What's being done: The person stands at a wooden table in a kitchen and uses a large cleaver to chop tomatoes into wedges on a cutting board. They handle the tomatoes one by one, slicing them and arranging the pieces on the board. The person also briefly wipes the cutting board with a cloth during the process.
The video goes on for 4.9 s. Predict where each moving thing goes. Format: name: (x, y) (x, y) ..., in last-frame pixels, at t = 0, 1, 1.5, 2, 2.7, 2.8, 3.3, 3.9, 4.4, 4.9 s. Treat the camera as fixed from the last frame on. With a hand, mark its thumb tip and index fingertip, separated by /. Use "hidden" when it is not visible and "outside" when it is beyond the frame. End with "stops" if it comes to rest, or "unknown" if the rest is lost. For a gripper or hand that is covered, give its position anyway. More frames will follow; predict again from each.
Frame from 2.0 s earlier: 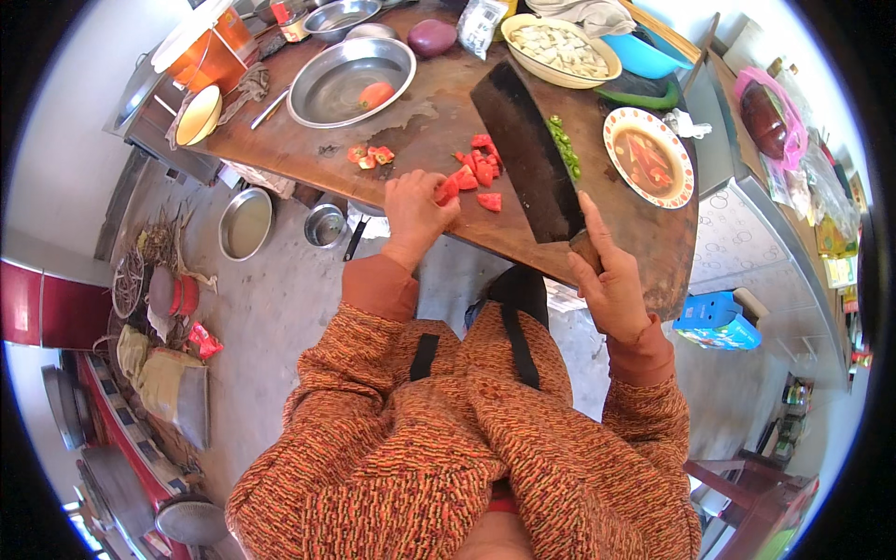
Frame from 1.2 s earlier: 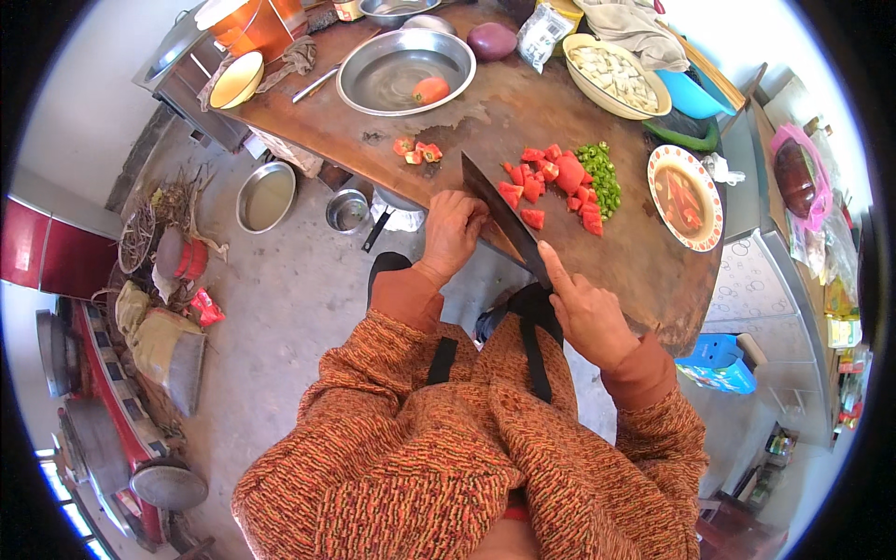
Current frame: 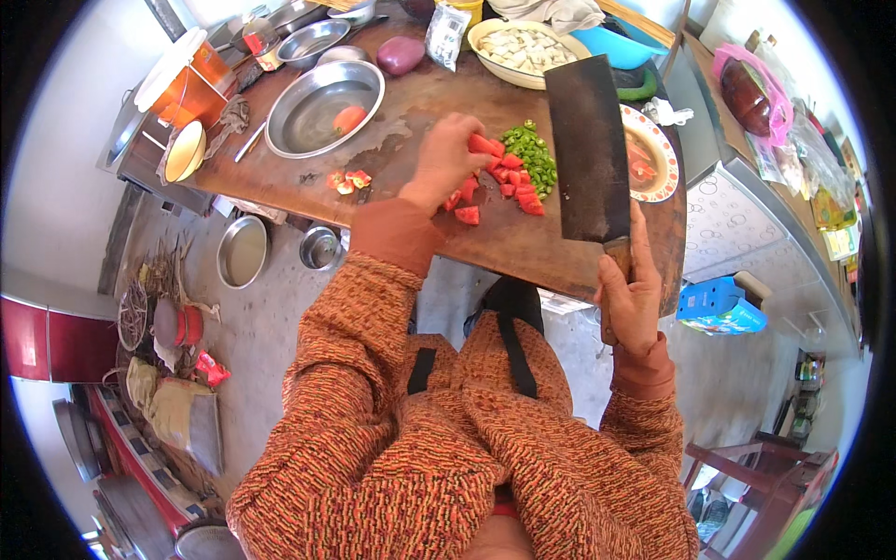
large cleaver with wooden handle: (592, 168) (493, 195) (464, 210) (458, 216) (508, 166) (510, 172) (492, 192) (455, 226) (443, 182) (479, 224)
tomato half: (483, 147) (427, 205) (427, 206) (423, 207) (432, 205) (437, 203) (428, 202) stops
left hand: (481, 159)/(477, 136) (447, 222)/(426, 202) (442, 226)/(428, 208) (442, 227)/(434, 216) (449, 218)/(431, 202) (452, 212)/(433, 197) (428, 219)/(419, 202) (421, 214)/(414, 208) (417, 213)/(412, 205) (444, 210)/(431, 198)
right hand: (601, 263)/(628, 201) (541, 261)/(533, 201) (523, 280)/(508, 221) (514, 283)/(495, 221) (544, 252)/(555, 185) (547, 258)/(556, 192) (537, 274)/(536, 211) (513, 291)/(492, 233) (496, 257)/(488, 192) (532, 295)/(521, 232)

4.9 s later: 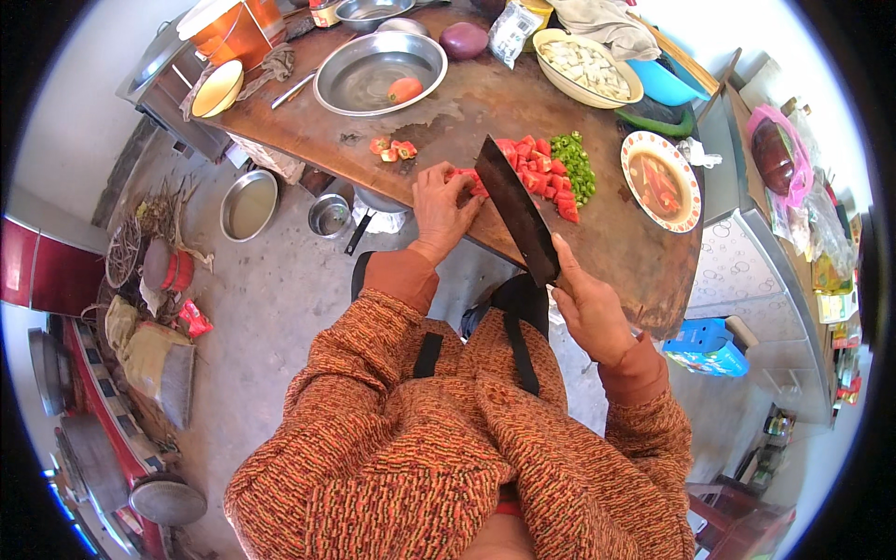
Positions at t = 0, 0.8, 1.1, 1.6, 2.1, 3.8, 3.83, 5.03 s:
large cleaver with wooden handle: (521, 217) (530, 232) (579, 218) (628, 211) (610, 223) (556, 236) (553, 236) (562, 168)
whole red tomato: (405, 90) (405, 90) (405, 90) (405, 90) (405, 90) (384, 84) (381, 81) (470, 181)
left hand: (478, 199)/(469, 184) (473, 196)/(464, 184) (469, 193)/(463, 174) (506, 171)/(503, 152) (400, 92)/(388, 79) (392, 94)/(383, 71) (391, 91)/(381, 68) (477, 201)/(465, 163)
right hand: (557, 295)/(561, 233) (558, 296)/(567, 237) (602, 292)/(617, 239) (632, 292)/(656, 246) (617, 303)/(641, 259) (573, 316)/(591, 266) (570, 316)/(588, 266) (588, 227)/(594, 178)

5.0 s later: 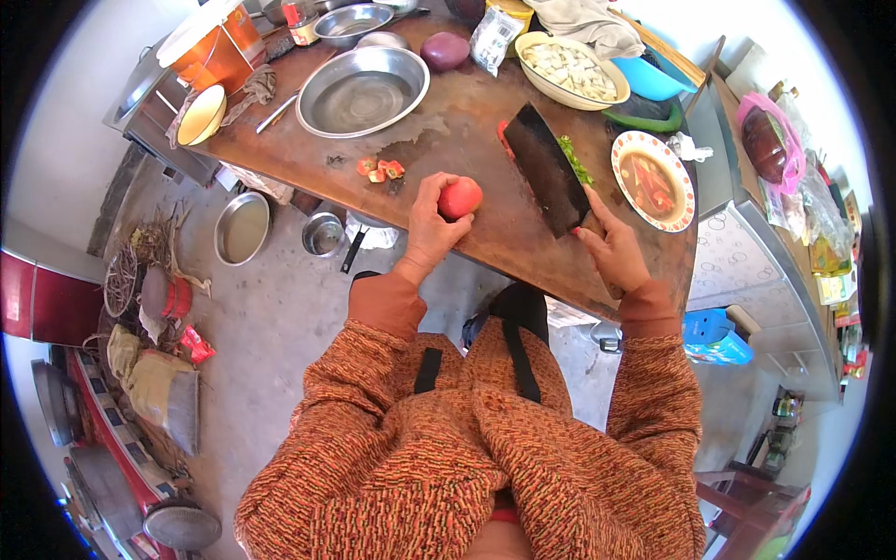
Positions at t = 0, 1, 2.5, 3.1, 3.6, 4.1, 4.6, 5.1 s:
large cleaver with wooden handle: (552, 176) (534, 213) (507, 209) (513, 193) (509, 208) (500, 214) (498, 199) (505, 217)
left hand: (468, 216)/(453, 179) (465, 217)/(464, 180) (467, 223)/(463, 188) (457, 226)/(451, 190) (461, 224)/(448, 190) (462, 224)/(448, 194) (456, 231)/(434, 207) (467, 234)/(445, 211)
right hand: (581, 235)/(585, 184) (564, 298)/(574, 240) (553, 282)/(547, 215) (549, 253)/(549, 196) (557, 286)/(552, 221) (551, 288)/(540, 220) (540, 263)/(536, 204) (559, 292)/(547, 228)

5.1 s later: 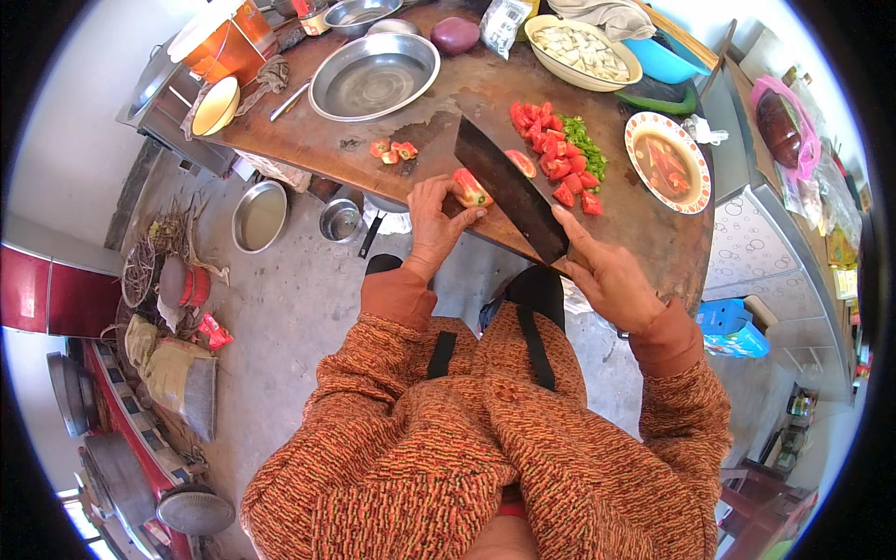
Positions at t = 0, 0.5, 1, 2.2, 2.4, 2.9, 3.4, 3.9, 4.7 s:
large cleaver with wooden handle: (517, 195) (501, 194) (496, 168) (530, 179) (510, 183) (498, 199) (497, 190) (481, 199) (502, 200)
right hand: (572, 271)/(560, 205) (553, 262)/(539, 197) (547, 228)/(535, 170) (569, 252)/(570, 190) (560, 260)/(557, 192) (554, 273)/(543, 206) (553, 269)/(541, 208) (558, 281)/(523, 228) (550, 263)/(546, 200)

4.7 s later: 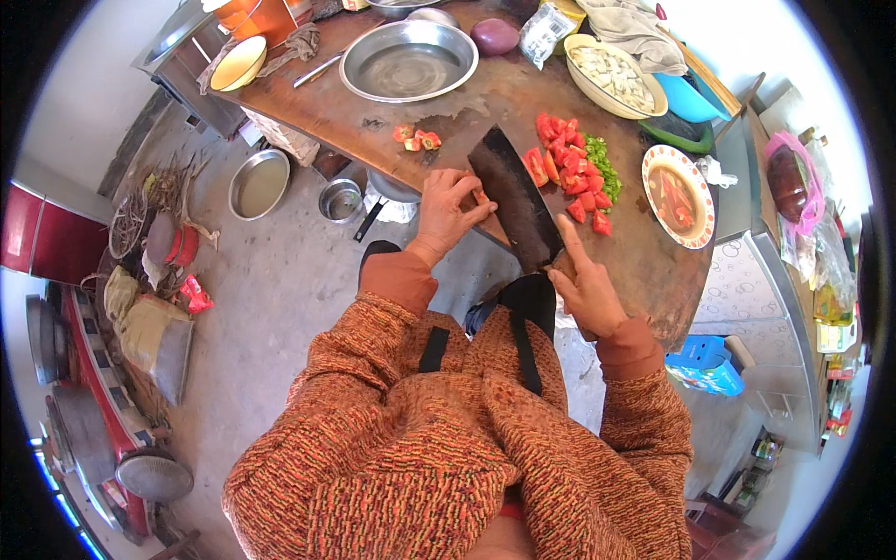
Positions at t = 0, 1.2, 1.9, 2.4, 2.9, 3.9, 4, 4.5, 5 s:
large cleaver with wooden handle: (519, 206) (521, 204) (630, 227) (620, 224) (615, 223) (599, 208) (606, 198) (664, 178) (675, 165)
bunch of tomato core scraps: (416, 139) (416, 139) (427, 143) (446, 134) (414, 159) (366, 200) (351, 218) (336, 220) (341, 199)
left hand: (488, 208)/(477, 190) (465, 200)/(465, 192) (450, 152)/(424, 122) (454, 137)/(438, 129) (418, 135)/(407, 134) (333, 182)/(338, 182) (321, 205)/(327, 206) (329, 211)/(320, 211) (282, 192)/(272, 199)
right hand: (556, 275)/(563, 214) (556, 269)/(563, 211) (631, 298)/(652, 266) (626, 303)/(650, 269) (621, 304)/(643, 267) (617, 298)/(635, 255) (624, 295)/(639, 251) (668, 271)/(672, 237) (675, 261)/(678, 245)

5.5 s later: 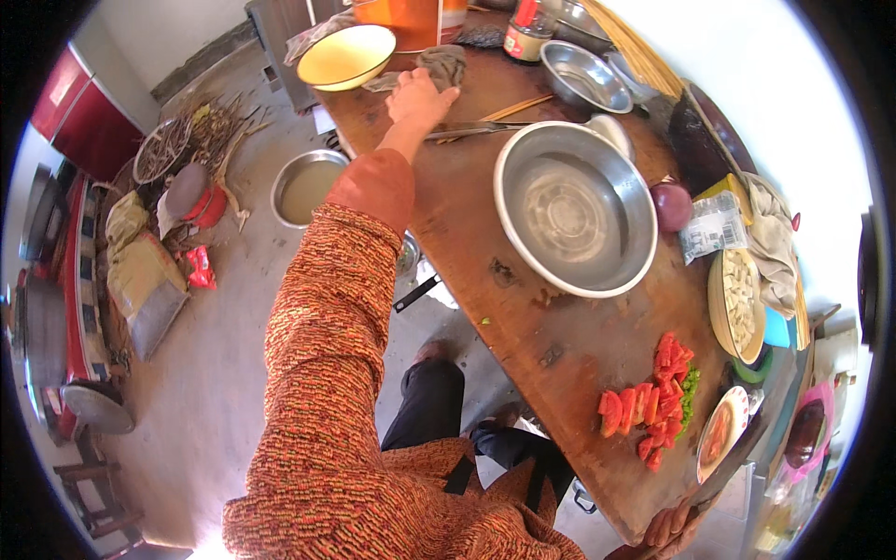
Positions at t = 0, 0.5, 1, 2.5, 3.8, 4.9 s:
large cleaver with wooden handle: (749, 441) (743, 443) (734, 465) (700, 489) stops
gray-brown wiping cloth: (440, 67) (405, 47) (371, 81) (553, 313) (628, 425) (494, 256)
left hand: (455, 94)/(423, 76) (359, 12)/(364, 16) unknown
right hand: (696, 531)/(690, 523) (684, 530)/(712, 490) (685, 542)/(707, 498) outside/(678, 520) outside/(681, 528) outside/(681, 528)

